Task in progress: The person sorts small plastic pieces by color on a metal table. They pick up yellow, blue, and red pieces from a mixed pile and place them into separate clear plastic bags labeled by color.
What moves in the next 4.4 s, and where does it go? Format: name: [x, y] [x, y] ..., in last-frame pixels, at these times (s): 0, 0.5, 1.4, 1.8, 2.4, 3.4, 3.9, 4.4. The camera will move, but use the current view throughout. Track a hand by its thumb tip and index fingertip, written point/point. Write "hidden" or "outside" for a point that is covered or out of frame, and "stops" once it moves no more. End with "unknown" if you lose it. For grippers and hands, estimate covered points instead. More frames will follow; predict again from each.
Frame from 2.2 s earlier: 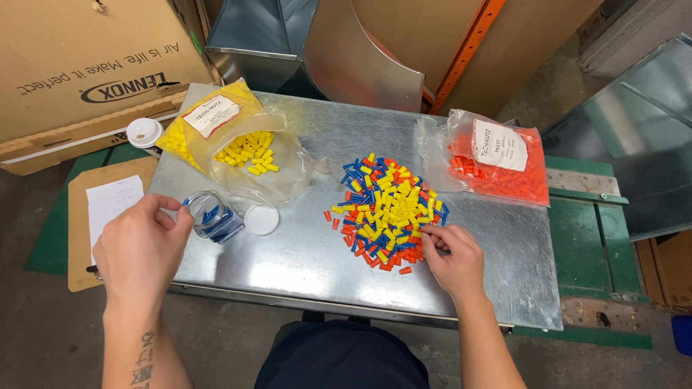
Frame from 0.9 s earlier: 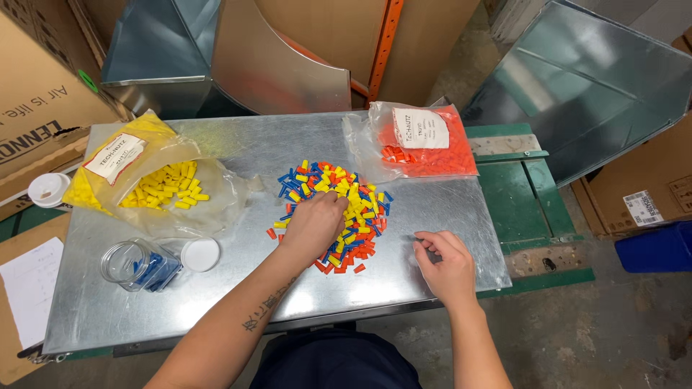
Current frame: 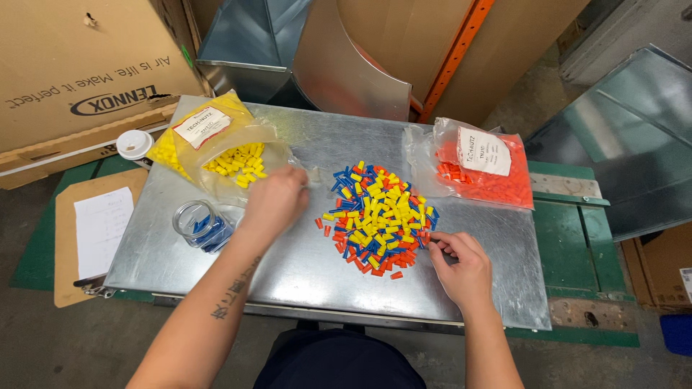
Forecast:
yellow plastic piece: [346, 193] [346, 193] [346, 193] [346, 193] [346, 193] [332, 189] hidden hidden
left hand: [303, 197]/[302, 189] [322, 216]/[326, 209] [327, 222]/[330, 211] [341, 216]/[337, 214] [255, 170]/[256, 169] [324, 192]/[330, 182] [261, 172]/[263, 169] [368, 195]/[366, 177]
right hand: [432, 246]/[431, 237] [462, 270]/[461, 262] [437, 249]/[436, 242] [447, 255]/[445, 248] [429, 246]/[427, 237] [449, 260]/[449, 253] [437, 252]/[435, 243] [457, 269]/[456, 261]

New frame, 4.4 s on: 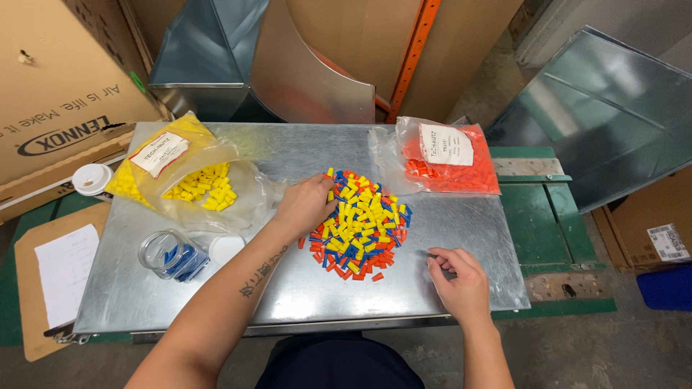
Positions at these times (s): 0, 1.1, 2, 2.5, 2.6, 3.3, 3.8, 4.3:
yellow plastic piece: hidden hidden [327, 222] [237, 184] [229, 181] hidden hidden hidden
red plastic piece: hidden hidden hidden hidden hidden [414, 209] [422, 169] hidden
left hand: [337, 201]/[333, 184] [243, 189]/[245, 186] [327, 229]/[325, 221] [236, 192]/[232, 184] [218, 188]/[219, 182] [294, 243]/[292, 234] [289, 253]/[289, 240] [290, 245]/[287, 231]
right hand: [431, 262]/[429, 255] [399, 244]/[395, 236] [399, 257]/[396, 248] [389, 257]/[391, 251] [390, 257]/[392, 251] [418, 219]/[422, 212] [417, 173]/[420, 169] [397, 260]/[400, 251]

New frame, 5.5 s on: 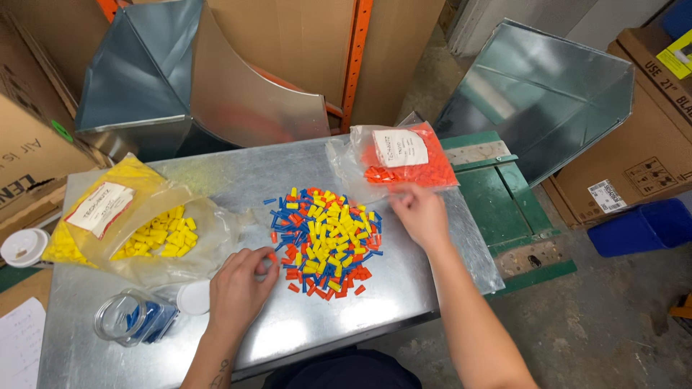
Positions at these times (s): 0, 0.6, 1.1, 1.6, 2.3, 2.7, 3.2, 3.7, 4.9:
red plastic piece: hidden hidden [378, 235] [378, 216] hidden hidden hidden hidden hidden
red plastic piece: hidden hidden hidden [291, 284] [338, 211] [362, 173] hidden hidden hidden
left hand: [275, 266]/[273, 257] [365, 175]/[366, 167] [315, 241]/[313, 231] [293, 291]/[293, 274] [311, 279]/[307, 275] [358, 178]/[355, 176] [365, 213]/[366, 205] [336, 296]/[334, 287] [332, 255]/[329, 249]
right hand: [392, 199]/[392, 191] [455, 265]/[454, 256] [385, 244]/[382, 236] [379, 220]/[379, 217] [400, 234]/[396, 225] [402, 271]/[397, 261] [378, 289]/[374, 274] [367, 277]/[367, 262] [395, 241]/[394, 229]

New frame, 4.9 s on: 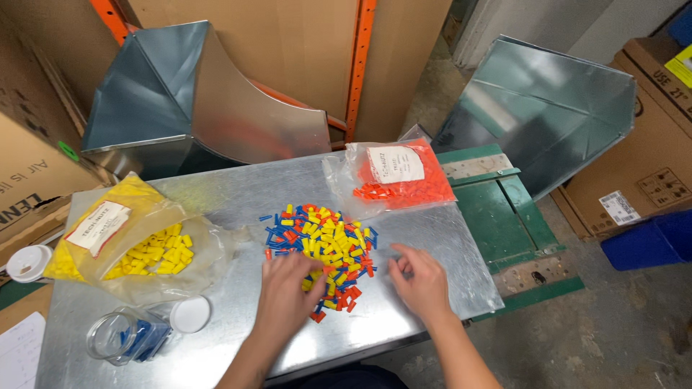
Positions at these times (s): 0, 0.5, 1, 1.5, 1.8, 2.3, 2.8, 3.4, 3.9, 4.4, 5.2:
red plastic piece: hidden hidden hidden [367, 267] [371, 258] [373, 197] hidden hidden hidden hidden hidden
red plastic piece: hidden hidden hidden hidden hidden hidden hidden [358, 292] [366, 287] [374, 196] hidden
left hand: [328, 277]/[325, 271] [357, 192]/[354, 183] [350, 309]/[347, 304] [356, 313]/[348, 309] [356, 311]/[347, 310] [354, 315]/[347, 314] [351, 195]/[347, 196] [341, 258]/[339, 253] [343, 312]/[336, 304] [344, 309]/[336, 304] [358, 228]/[354, 234]
right hand: [392, 262]/[391, 249] [411, 304]/[409, 295] [375, 286]/[379, 279] [362, 278]/[373, 273] [371, 263]/[374, 263] [375, 205]/[375, 197] [450, 280]/[447, 270] [366, 299]/[365, 287] [367, 290]/[367, 288] [373, 201]/[374, 193] [425, 278]/[423, 271]

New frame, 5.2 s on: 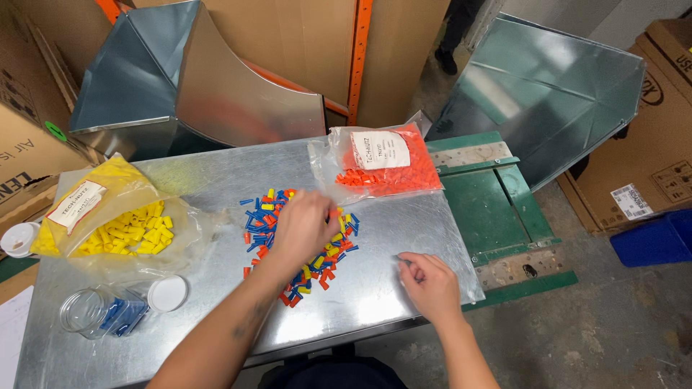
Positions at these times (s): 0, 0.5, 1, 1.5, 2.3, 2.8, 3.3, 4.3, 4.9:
red plastic piece: hidden hidden [325, 270] [338, 241] hidden hidden hidden hidden hidden
red plastic piece: hidden hidden hidden [317, 289] [317, 289] [317, 289] [317, 289] [357, 181] hidden
red plastic piece: hidden hidden hidden hidden hidden [274, 303] [274, 303] [276, 301] [337, 177]
left hand: [333, 213]/[329, 220] [345, 178]/[344, 172] [298, 297]/[294, 287] [291, 301]/[288, 295] [294, 276]/[291, 270] [337, 180]/[337, 181] [289, 267]/[289, 268] [282, 304]/[275, 302] [335, 179]/[328, 179]
right hand: [401, 266]/[400, 259] [372, 282]/[369, 274] [325, 274]/[332, 268] [337, 242]/[342, 243] [388, 234]/[386, 233] [385, 272]/[384, 268] [333, 291]/[331, 285] [350, 185]/[355, 177] [397, 274]/[395, 264]

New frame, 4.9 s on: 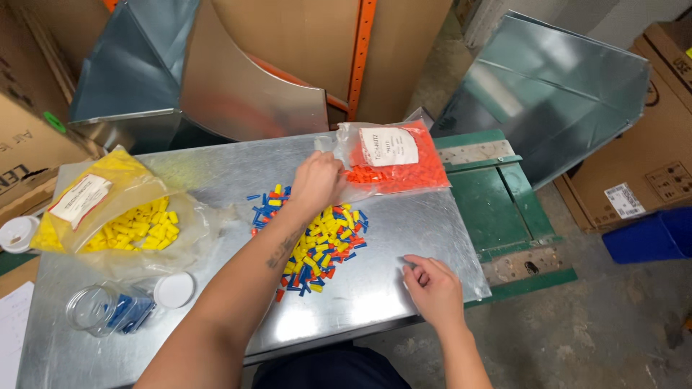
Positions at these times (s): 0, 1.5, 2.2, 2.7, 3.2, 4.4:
blue plastic piece: hidden [370, 225] [335, 240] [105, 296] [56, 312] hidden
blue plastic piece: hidden hidden [200, 277] [50, 325] hidden hidden
left hand: [345, 176]/[338, 176] [258, 266]/[264, 261] [195, 285]/[194, 278] [44, 339]/[45, 336] [29, 359]/[27, 359] [277, 292]/[269, 286]
right hand: [407, 271]/[406, 262] [373, 231]/[375, 226] [334, 243]/[336, 238] [104, 300]/[95, 295] [65, 318]/[57, 312] [308, 306]/[306, 300]

